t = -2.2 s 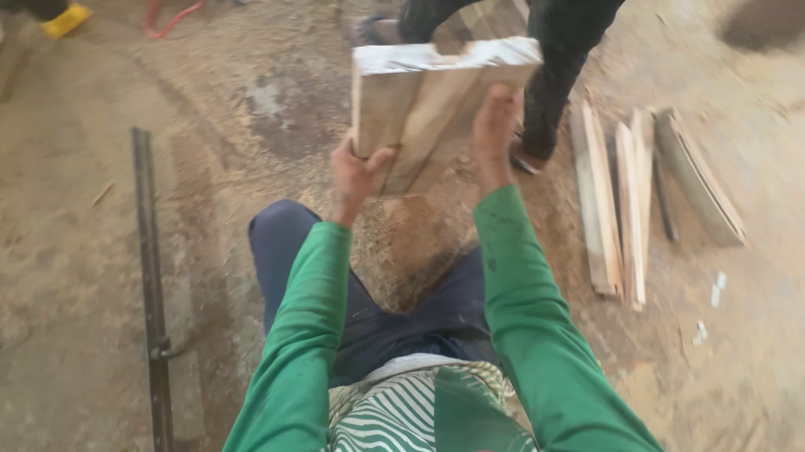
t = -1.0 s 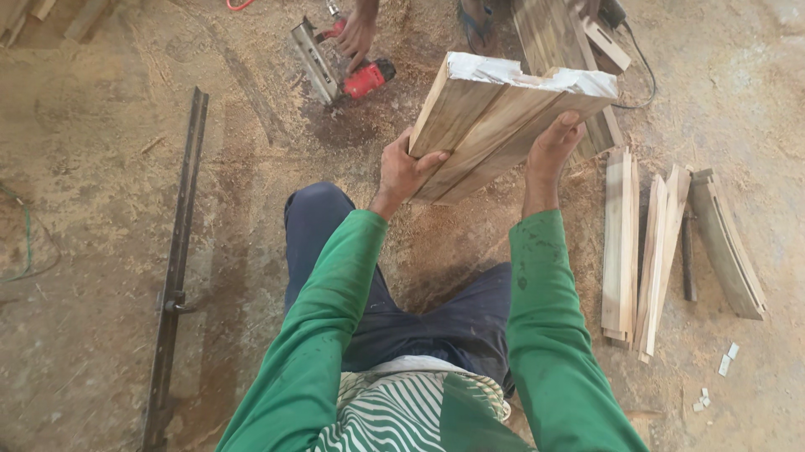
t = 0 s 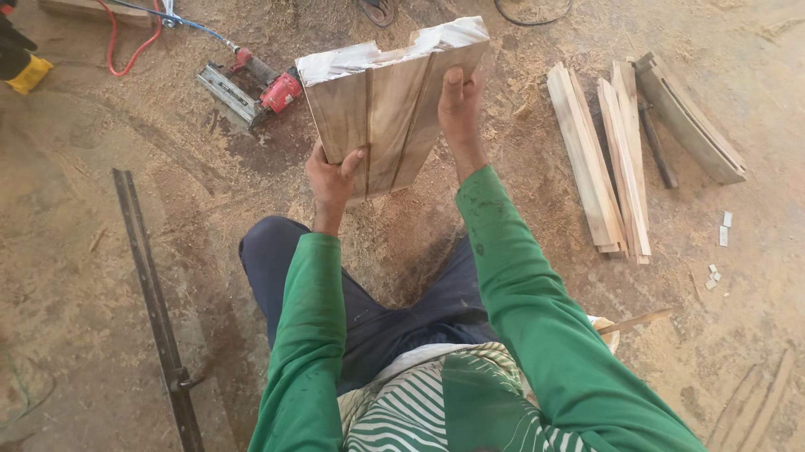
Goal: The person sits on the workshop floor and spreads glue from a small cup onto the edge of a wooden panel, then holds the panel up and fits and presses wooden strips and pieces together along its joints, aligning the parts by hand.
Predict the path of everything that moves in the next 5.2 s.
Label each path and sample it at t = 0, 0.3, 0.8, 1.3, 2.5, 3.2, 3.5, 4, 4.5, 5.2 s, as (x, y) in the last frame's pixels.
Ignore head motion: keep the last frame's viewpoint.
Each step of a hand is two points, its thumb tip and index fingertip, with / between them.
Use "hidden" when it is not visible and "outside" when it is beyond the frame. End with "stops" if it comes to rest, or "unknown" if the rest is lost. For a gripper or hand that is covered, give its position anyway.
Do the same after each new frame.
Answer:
left hand: (364, 148)/(345, 135) (362, 149)/(344, 134) (360, 145)/(341, 133) (317, 88)/(244, 35) (305, 60)/(283, 23) (308, 68)/(300, 53) (309, 68)/(302, 48) (306, 79)/(305, 61) (310, 60)/(320, 49) (315, 60)/(314, 52)
right hand: (453, 72)/(444, 54) (452, 76)/(443, 60) (451, 57)/(459, 31) (439, 33)/outside (454, 24)/(472, 46) (468, 30)/(465, 25) (466, 24)/(467, 3) (471, 23)/outside (485, 26)/outside (490, 27)/outside

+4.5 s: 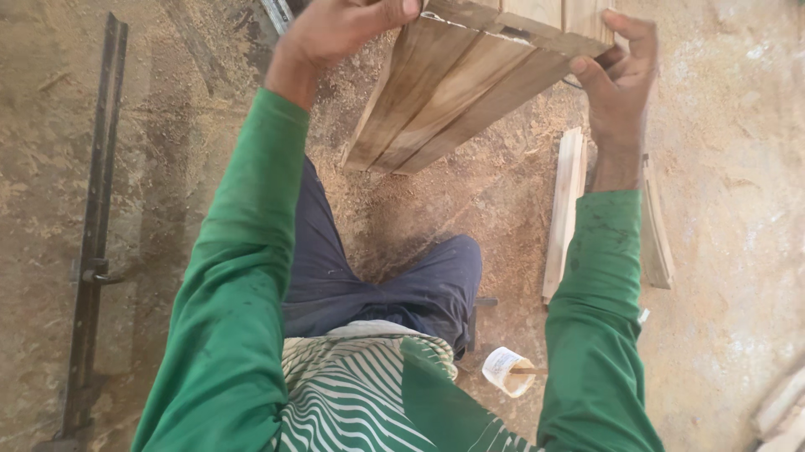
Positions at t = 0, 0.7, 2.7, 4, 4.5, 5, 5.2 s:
left hand: (412, 9)/(422, 3) (415, 10)/(412, 3) (403, 20)/outside (420, 19)/outside (421, 38)/(416, 7) (415, 19)/outside (417, 18)/outside
right hand: (574, 61)/(612, 21) (576, 65)/(610, 28) (572, 65)/(578, 54) (577, 59)/(605, 24) (578, 65)/(611, 27) (572, 58)/(599, 12) (573, 56)/(588, 27)

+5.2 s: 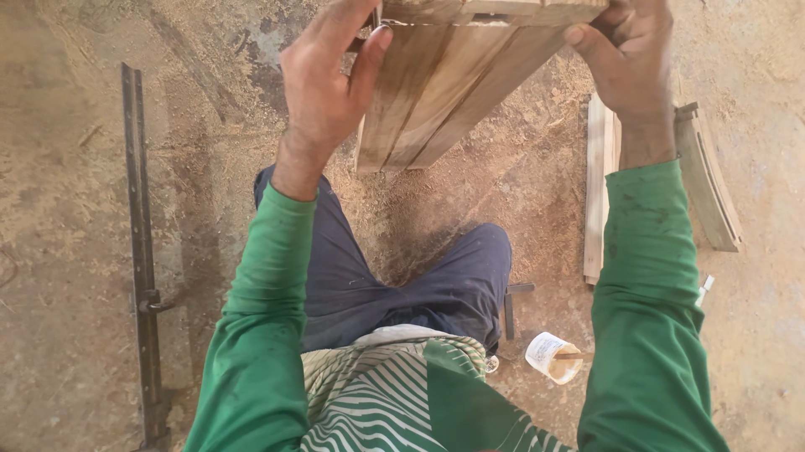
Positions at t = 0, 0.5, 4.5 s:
left hand: (385, 29)/outside (381, 23)/outside (359, 13)/outside
right hand: (570, 31)/outside (573, 39)/(575, 46) (554, 25)/(558, 36)

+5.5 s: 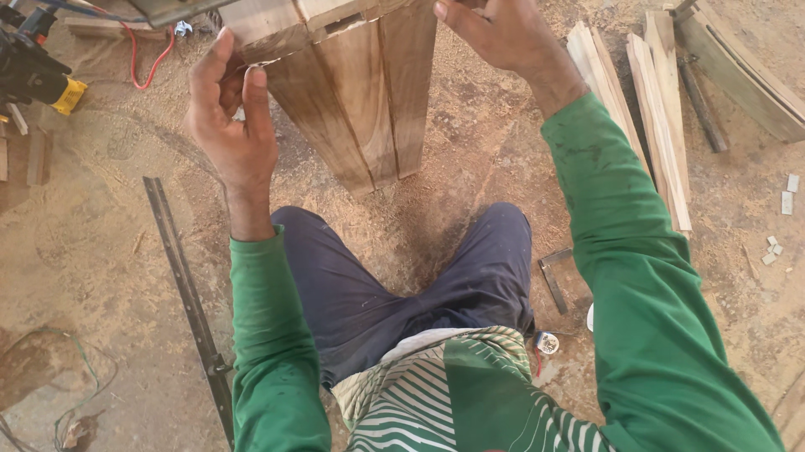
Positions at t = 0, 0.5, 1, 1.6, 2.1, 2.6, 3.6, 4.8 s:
left hand: (253, 71)/(223, 35) (256, 70)/(223, 34) (253, 69)/(222, 32) (259, 73)/(229, 36) (261, 74)/(219, 43) (266, 82)/(227, 51) (279, 93)/(253, 65) (278, 93)/(257, 69)

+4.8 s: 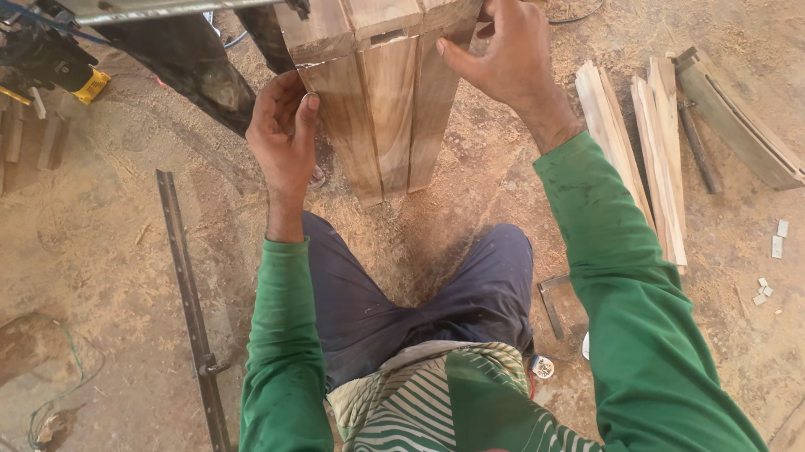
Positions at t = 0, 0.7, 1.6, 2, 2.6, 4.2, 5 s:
wooden plank panel with glued notched edge: (387, 116) (386, 113) (388, 113) (387, 112) (387, 113) (376, 96) (385, 111)
left hand: (311, 98)/(294, 74) (311, 96)/(294, 72) (313, 98)/(296, 74) (314, 97)/(295, 73) (318, 102)/(300, 82) (318, 116)/(305, 103) (325, 161)/(318, 155)
right hand: (447, 43)/outside (460, 20)/outside (463, 19)/(465, 3) (464, 19)/(465, 16) (466, 18)/(472, 12) (436, 32)/outside (447, 31)/(459, 6)

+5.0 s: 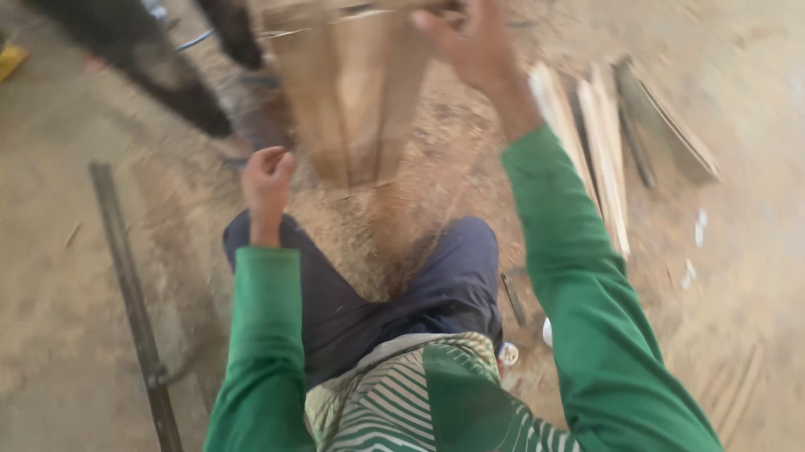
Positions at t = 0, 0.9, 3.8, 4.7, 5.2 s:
wooden plank panel with glued notched edge: (355, 98) (360, 98) (368, 85) (360, 96) (361, 98)
left hand: (289, 152)/(280, 145) (284, 152)/(271, 136) (342, 176)/(317, 148) (330, 165)/(312, 152) (333, 166)/(316, 147)

